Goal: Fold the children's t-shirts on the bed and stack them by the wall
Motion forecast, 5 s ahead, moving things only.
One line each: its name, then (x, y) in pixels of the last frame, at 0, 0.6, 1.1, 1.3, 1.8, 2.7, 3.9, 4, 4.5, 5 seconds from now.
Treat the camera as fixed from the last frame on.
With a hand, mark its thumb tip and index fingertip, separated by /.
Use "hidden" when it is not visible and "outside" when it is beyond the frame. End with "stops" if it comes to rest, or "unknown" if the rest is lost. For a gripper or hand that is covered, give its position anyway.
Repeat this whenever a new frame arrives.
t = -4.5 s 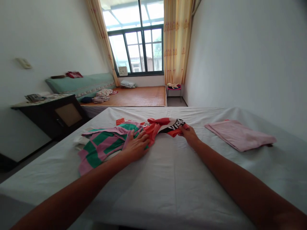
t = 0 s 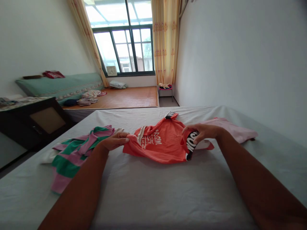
orange printed t-shirt: (162, 142) (160, 90) (164, 142) (164, 142) (164, 141) (159, 141) (156, 132) stops
left hand: (129, 140)/(131, 138) (114, 75)/(116, 73) unknown
right hand: (195, 144)/(184, 136) (215, 67)/(221, 62) (196, 146)/(190, 148) (185, 128)/(184, 129) (192, 126)/(189, 124) (199, 155)/(196, 155) (187, 122)/(188, 127) (188, 122)/(189, 128) (195, 137)/(193, 132) (178, 137)/(174, 132)

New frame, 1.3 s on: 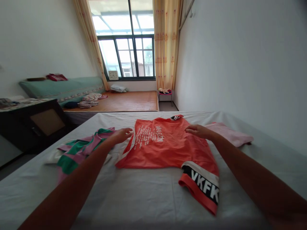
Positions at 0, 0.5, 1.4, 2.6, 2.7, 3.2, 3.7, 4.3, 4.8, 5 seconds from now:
orange printed t-shirt: (166, 144) (165, 144) (161, 143) (158, 134) (158, 135) (157, 135) (156, 135) (158, 136) stops
left hand: (135, 135)/(133, 132) (132, 133)/(134, 129) (123, 165)/(128, 161) (130, 127)/(126, 126) (128, 127)/(124, 127) (129, 141)/(129, 132) (126, 141)/(126, 134) (141, 138)/(142, 134) (130, 127)/(131, 127) (121, 127)/(123, 128)
right hand: (186, 131)/(184, 132) (193, 129)/(189, 128) (200, 157)/(196, 157) (187, 125)/(189, 131) (189, 126)/(189, 132) (195, 140)/(194, 136) (179, 139)/(175, 135) stops

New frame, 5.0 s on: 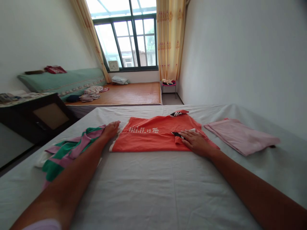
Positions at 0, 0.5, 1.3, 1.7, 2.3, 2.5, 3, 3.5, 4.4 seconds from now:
left hand: (119, 124)/(121, 125) (130, 119)/(131, 116) (158, 130)/(156, 123) (142, 126)/(138, 122) (141, 127)/(137, 122) (150, 128)/(153, 124) (142, 127)/(142, 123) (145, 126)/(147, 123) (156, 130)/(158, 126)
right hand: (182, 141)/(178, 134) (181, 140)/(177, 133) (182, 140)/(178, 133) (175, 134)/(172, 132) (183, 120)/(183, 117) (170, 126)/(167, 122) (179, 124)/(178, 121) (171, 127)/(168, 122) (181, 123)/(180, 119)

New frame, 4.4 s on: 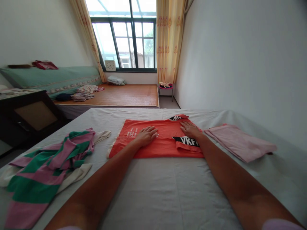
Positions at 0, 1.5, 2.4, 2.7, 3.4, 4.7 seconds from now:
left hand: (157, 135)/(158, 130) (133, 140)/(134, 134) (129, 139)/(130, 134) (120, 136)/(120, 131) (138, 143)/(139, 136) (138, 143)/(140, 137)
right hand: (181, 127)/(180, 122) (153, 158)/(149, 146) (171, 139)/(169, 133) (171, 139)/(169, 133) (178, 137)/(174, 132) (191, 134)/(184, 134)

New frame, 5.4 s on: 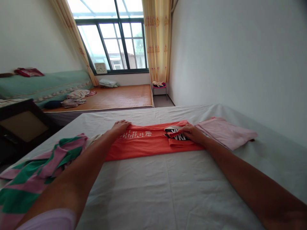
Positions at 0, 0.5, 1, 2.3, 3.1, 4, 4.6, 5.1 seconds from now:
left hand: (126, 126)/(131, 125) (118, 130)/(121, 130) (111, 140)/(117, 142) (123, 137)/(123, 133) (122, 137)/(122, 133) (122, 137)/(123, 133) (122, 137)/(122, 133) (116, 137)/(118, 130)
right hand: (183, 133)/(177, 132) (187, 128)/(183, 126) (187, 132)/(186, 139) (177, 132)/(175, 127) (170, 135)/(166, 132) (161, 148)/(154, 139) (182, 133)/(180, 131) (172, 138)/(169, 133)

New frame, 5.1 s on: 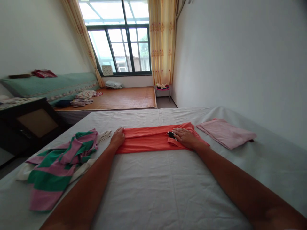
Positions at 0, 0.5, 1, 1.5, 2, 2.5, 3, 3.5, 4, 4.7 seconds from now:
orange printed t-shirt: (156, 139) (156, 139) (158, 138) (181, 137) (180, 137) (177, 137) (177, 138) (157, 140) stops
left hand: (123, 133)/(125, 128) (124, 135)/(116, 135) (134, 127)/(132, 128) (190, 125)/(188, 124) (176, 126)/(176, 122) (167, 136)/(162, 128) (166, 135)/(166, 126) (140, 138)/(144, 131) (157, 143)/(158, 136) (149, 139)/(149, 133)
right hand: (174, 136)/(171, 132) (175, 136)/(172, 132) (191, 121)/(186, 118) (204, 117)/(198, 115) (187, 122)/(182, 119) (185, 128)/(184, 125) (182, 129)/(181, 126) (172, 136)/(169, 131) (162, 141)/(161, 134) (159, 139)/(158, 133)

